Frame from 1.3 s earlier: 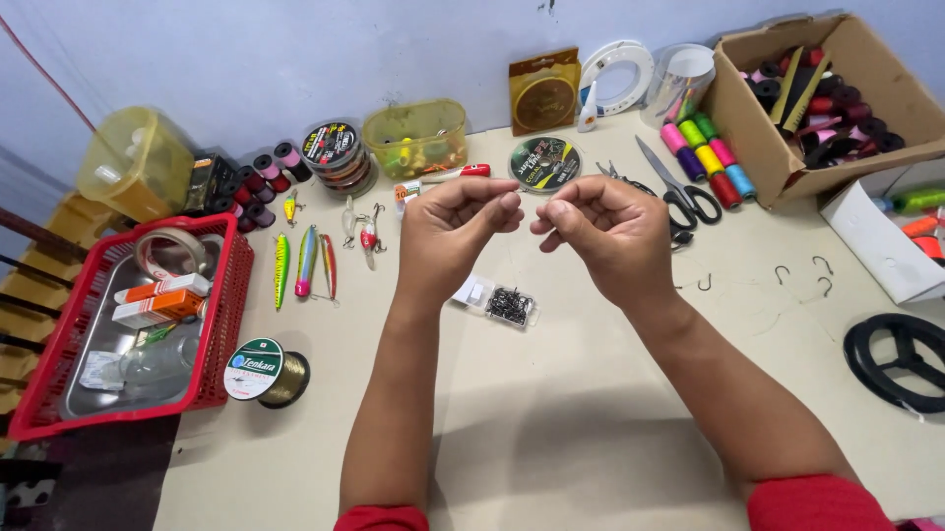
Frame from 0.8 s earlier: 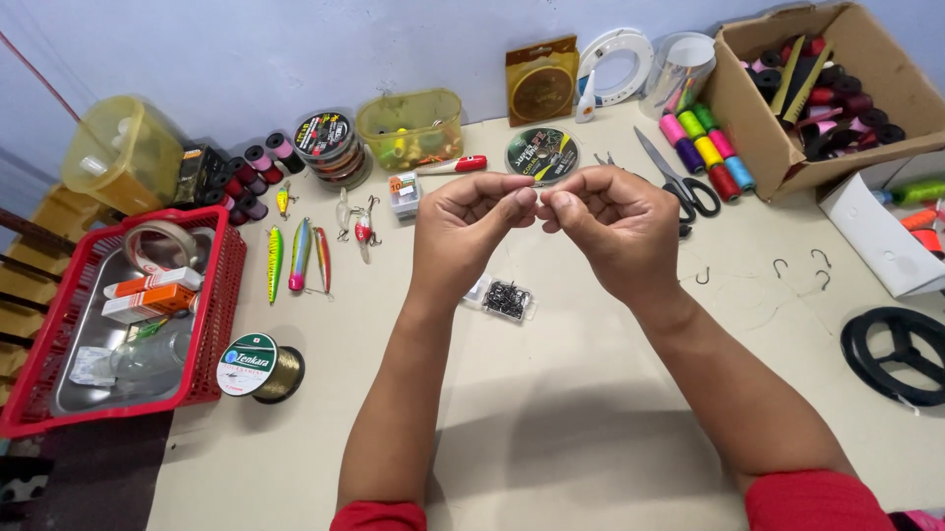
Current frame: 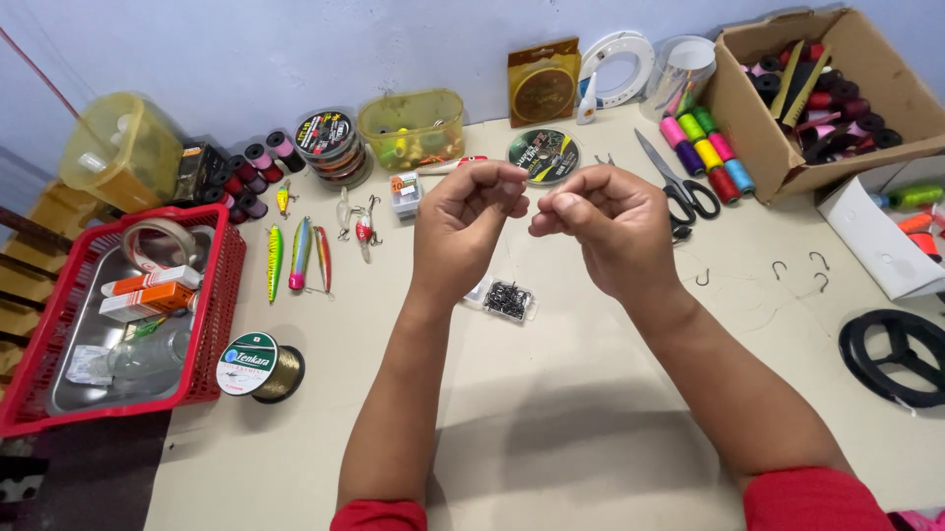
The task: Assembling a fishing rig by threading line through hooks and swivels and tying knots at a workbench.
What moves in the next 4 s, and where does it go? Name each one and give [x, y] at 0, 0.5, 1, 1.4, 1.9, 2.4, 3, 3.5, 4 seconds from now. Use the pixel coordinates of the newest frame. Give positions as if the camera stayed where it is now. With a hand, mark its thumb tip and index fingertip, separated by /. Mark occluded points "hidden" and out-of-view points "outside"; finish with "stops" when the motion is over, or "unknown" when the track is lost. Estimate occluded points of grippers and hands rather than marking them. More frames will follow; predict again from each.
thin clear fishing line: [536, 189] [538, 202] [529, 200] [538, 195] [547, 193] [554, 193] stops
left hand: [516, 181]/[520, 174] [530, 204]/[532, 190] [524, 196]/[525, 195] [530, 197]/[527, 165] [538, 191]/[540, 178] [545, 192]/[546, 179] stops
right hand: [556, 195]/[556, 196] [540, 206]/[547, 204] [531, 200]/[534, 201] [551, 198]/[550, 199] [560, 192]/[559, 195] stops

